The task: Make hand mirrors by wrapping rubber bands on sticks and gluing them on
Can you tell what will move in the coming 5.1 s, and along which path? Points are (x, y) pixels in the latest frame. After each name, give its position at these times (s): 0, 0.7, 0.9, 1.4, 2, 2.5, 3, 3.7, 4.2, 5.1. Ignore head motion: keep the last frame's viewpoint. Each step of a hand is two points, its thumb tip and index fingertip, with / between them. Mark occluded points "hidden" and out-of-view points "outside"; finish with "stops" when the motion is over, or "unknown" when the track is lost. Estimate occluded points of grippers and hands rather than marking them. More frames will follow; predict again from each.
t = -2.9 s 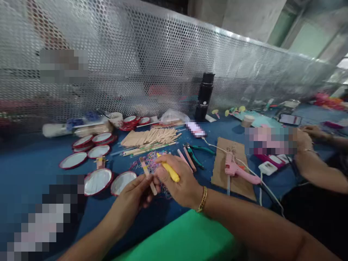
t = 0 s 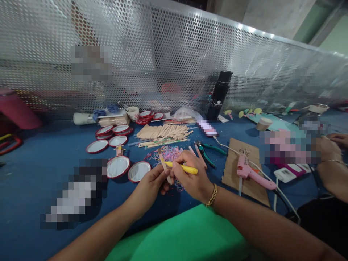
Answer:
right hand: (176, 163)/(177, 169) (175, 163)/(171, 164) (175, 164)/(175, 165) (172, 164)/(175, 170) (175, 161)/(177, 167) (173, 163)/(174, 169) (173, 162)/(174, 168) (175, 159)/(175, 165) (174, 164)/(175, 167) (173, 163)/(175, 167)

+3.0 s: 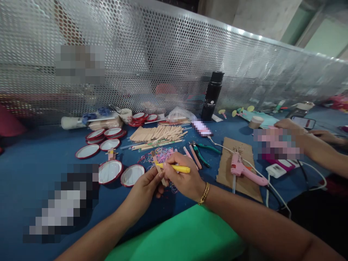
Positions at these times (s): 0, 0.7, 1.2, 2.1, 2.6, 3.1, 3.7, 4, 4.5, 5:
yellow marker pen: (174, 168) (177, 164) (176, 167) (175, 168) (174, 168) (175, 166) (175, 168) (176, 168) (174, 167) (179, 162)
right hand: (166, 165)/(168, 171) (169, 161)/(169, 167) (167, 166)/(169, 169) (167, 166)/(168, 170) (167, 166)/(168, 170) (167, 165)/(168, 170) (167, 166)/(169, 171) (167, 165)/(169, 170) (166, 165)/(168, 169) (172, 159)/(173, 165)

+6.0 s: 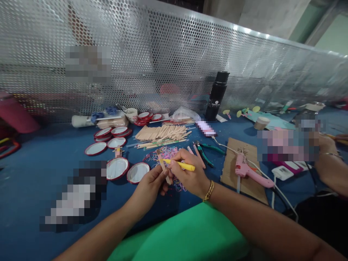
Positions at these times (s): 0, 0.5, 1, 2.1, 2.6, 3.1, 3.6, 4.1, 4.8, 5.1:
yellow marker pen: (179, 165) (184, 163) (186, 161) (183, 165) (184, 163) (183, 165) stops

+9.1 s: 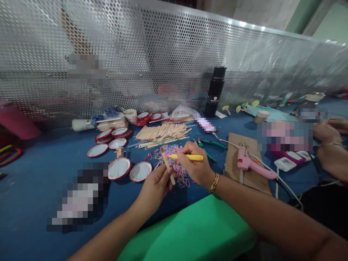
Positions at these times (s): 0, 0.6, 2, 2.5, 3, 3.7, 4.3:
right hand: (179, 153)/(181, 160) (178, 155)/(181, 161) (176, 155)/(179, 159) (177, 153)/(179, 154) (178, 153)/(183, 158) stops

